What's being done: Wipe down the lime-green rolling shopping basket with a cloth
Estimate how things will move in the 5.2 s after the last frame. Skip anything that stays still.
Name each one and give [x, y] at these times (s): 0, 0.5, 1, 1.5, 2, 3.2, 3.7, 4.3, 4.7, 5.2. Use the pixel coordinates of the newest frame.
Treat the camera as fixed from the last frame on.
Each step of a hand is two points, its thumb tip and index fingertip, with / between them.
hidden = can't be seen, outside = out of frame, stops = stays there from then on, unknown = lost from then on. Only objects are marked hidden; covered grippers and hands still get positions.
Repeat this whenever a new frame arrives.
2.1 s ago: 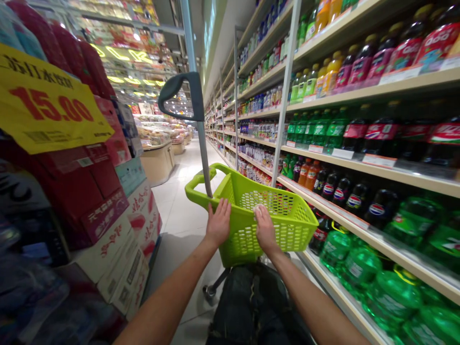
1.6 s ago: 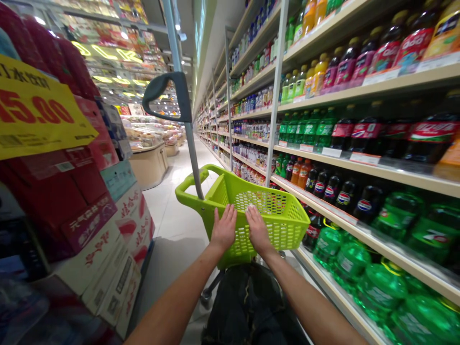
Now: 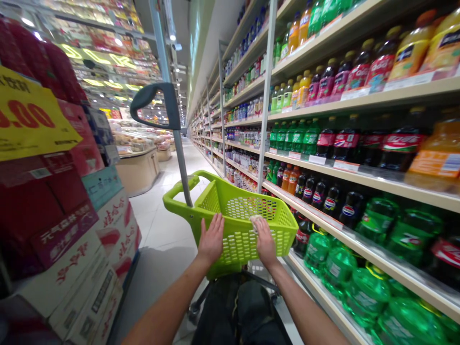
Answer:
small white cloth: [255, 221] [207, 212] [194, 248] [192, 233] [186, 218] [209, 216] [219, 213] [219, 234] [229, 239] [248, 228]
left hand: [219, 238]/[225, 219] [189, 227]/[190, 206] [172, 237]/[176, 214] [172, 232]/[177, 210] unknown
right hand: [263, 235]/[256, 219] [212, 223]/[205, 208] [199, 251]/[189, 245] [200, 241]/[190, 236] [194, 222]/[184, 217] [222, 221]/[213, 211] [226, 227]/[218, 217] [221, 239]/[213, 232] [232, 242]/[223, 234] [252, 235]/[245, 226]

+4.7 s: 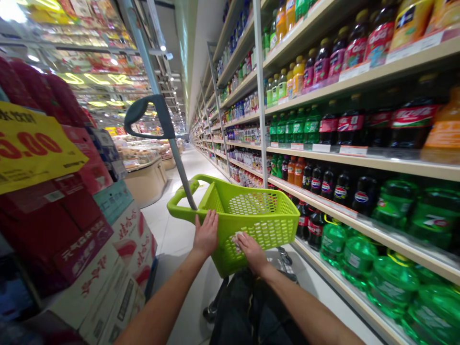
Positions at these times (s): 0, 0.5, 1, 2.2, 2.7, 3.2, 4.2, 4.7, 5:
lime-green rolling shopping basket: [237, 218] [242, 216] [241, 214] [241, 216] [242, 217] [241, 214] [234, 196] [227, 199] [223, 198]
small white cloth: [238, 239] [256, 226] [265, 221] [300, 232] [284, 221] [208, 206] [228, 197] [234, 192] [229, 192]
left hand: [215, 232]/[219, 214] [231, 227]/[235, 212] [241, 233]/[245, 217] [241, 232]/[246, 217] [206, 218]/[211, 203] [191, 214]/[192, 208] [204, 207]/[200, 195] [218, 203]/[217, 193] [219, 197]/[218, 190]
right hand: [241, 241]/[232, 235] [261, 233]/[253, 224] [272, 231]/[264, 223] [307, 234]/[297, 224] [293, 229]/[283, 217] [213, 221]/[204, 211] [231, 207]/[223, 196] [241, 198]/[230, 192] [234, 205]/[221, 196]

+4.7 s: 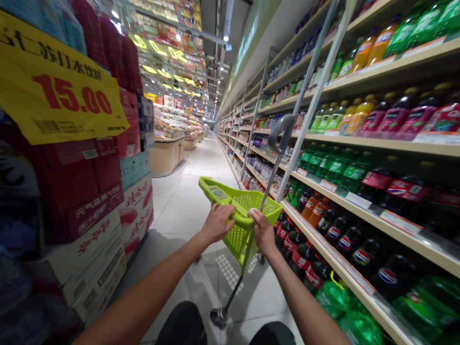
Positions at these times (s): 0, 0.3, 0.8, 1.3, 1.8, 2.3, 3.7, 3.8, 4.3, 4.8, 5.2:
small white cloth: [252, 214] [249, 213] [245, 204] [251, 208] [235, 205] [214, 201] [225, 197] [229, 199] [241, 206] [223, 200] [202, 196]
left hand: [233, 219]/[234, 207] [235, 213]/[236, 203] [232, 214]/[237, 205] [247, 215]/[253, 206] [234, 213]/[240, 205] [212, 206]/[219, 199] [223, 206]/[231, 199] [230, 209]/[237, 202] [241, 215]/[247, 208] [223, 211]/[229, 204] [203, 205]/[209, 197]
right hand: [257, 224]/[249, 212] [249, 229]/[239, 214] [246, 215]/[242, 201] [260, 206]/[260, 199] [252, 216]/[256, 204] [256, 220]/[258, 207] [264, 220]/[265, 207] [263, 220]/[265, 207] [270, 220]/[275, 205] [266, 221]/[271, 207] [267, 221]/[272, 207]

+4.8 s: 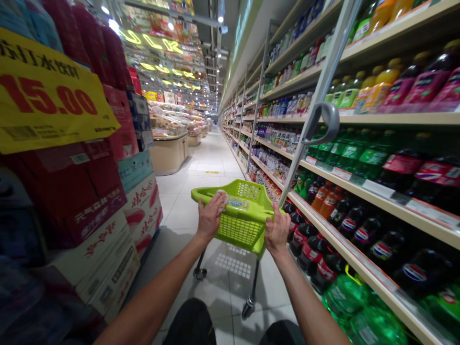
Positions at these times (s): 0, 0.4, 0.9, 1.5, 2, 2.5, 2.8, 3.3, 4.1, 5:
small white cloth: [221, 197] [200, 195] [209, 195] [223, 196] [218, 197] [238, 202] [232, 197] [253, 204] [198, 194] [208, 195]
left hand: [222, 210]/[228, 202] [201, 204]/[207, 195] [208, 204]/[214, 196] [217, 207]/[224, 199] [209, 208]/[217, 200] [229, 210]/[237, 202] [230, 206]/[237, 198] [245, 213]/[254, 205] [197, 204]/[203, 195] [207, 208]/[213, 200]

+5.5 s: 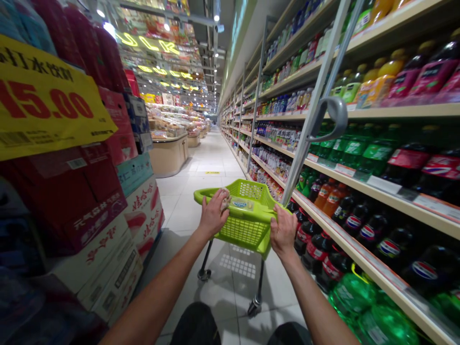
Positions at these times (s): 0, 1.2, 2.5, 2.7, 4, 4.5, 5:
lime-green rolling shopping basket: [240, 213] [241, 209] [243, 209] [243, 209] [247, 211] [250, 211] [254, 211]
small white cloth: [225, 197] [247, 214] [266, 215] [277, 214] [270, 213] [275, 212] [277, 209]
left hand: [219, 209]/[225, 195] [244, 225]/[249, 201] [245, 216]/[249, 205] [246, 216]/[250, 206] [247, 217]/[251, 205] [235, 212]/[234, 201] [246, 218]/[245, 206]
right hand: [273, 219]/[274, 204] [245, 221]/[243, 207] [272, 225]/[265, 214] [278, 222]/[272, 211] [274, 225]/[269, 212] [274, 224]/[268, 209] [274, 219]/[269, 206]

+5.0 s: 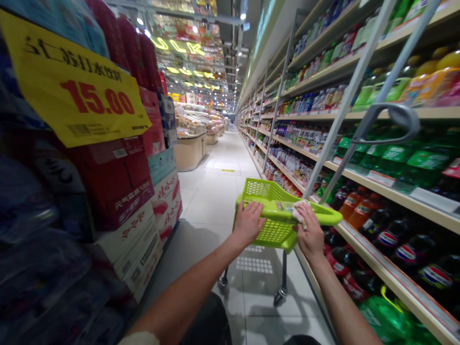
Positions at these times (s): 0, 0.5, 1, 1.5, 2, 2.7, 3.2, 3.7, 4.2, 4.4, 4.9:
lime-green rolling shopping basket: [273, 211] [270, 212] [271, 217] [273, 220] [272, 225] [274, 227] [275, 226] [274, 225] [278, 229] [278, 230] [282, 231]
small white cloth: [299, 212] [286, 220] [311, 228] [321, 233] [333, 241] [314, 265] [318, 260] [328, 252] [318, 230] [308, 231] [291, 231]
left hand: [265, 217]/[265, 205] [281, 234]/[275, 216] [295, 240]/[289, 220] [277, 240]/[278, 220] [274, 243]/[278, 223] [276, 247]/[284, 228] [276, 249]/[283, 229] [265, 243]/[270, 225] [258, 245]/[263, 225] [259, 246]/[263, 226] [255, 242]/[258, 226]
right hand: [295, 222]/[290, 208] [293, 227]/[287, 213] [315, 237]/[308, 224] [318, 240]/[313, 227] [330, 256]/[322, 243] [325, 280]/[315, 265] [329, 273]/[321, 258] [334, 268]/[327, 252] [320, 241]/[311, 230] [310, 239]/[302, 229] [299, 239]/[290, 227]

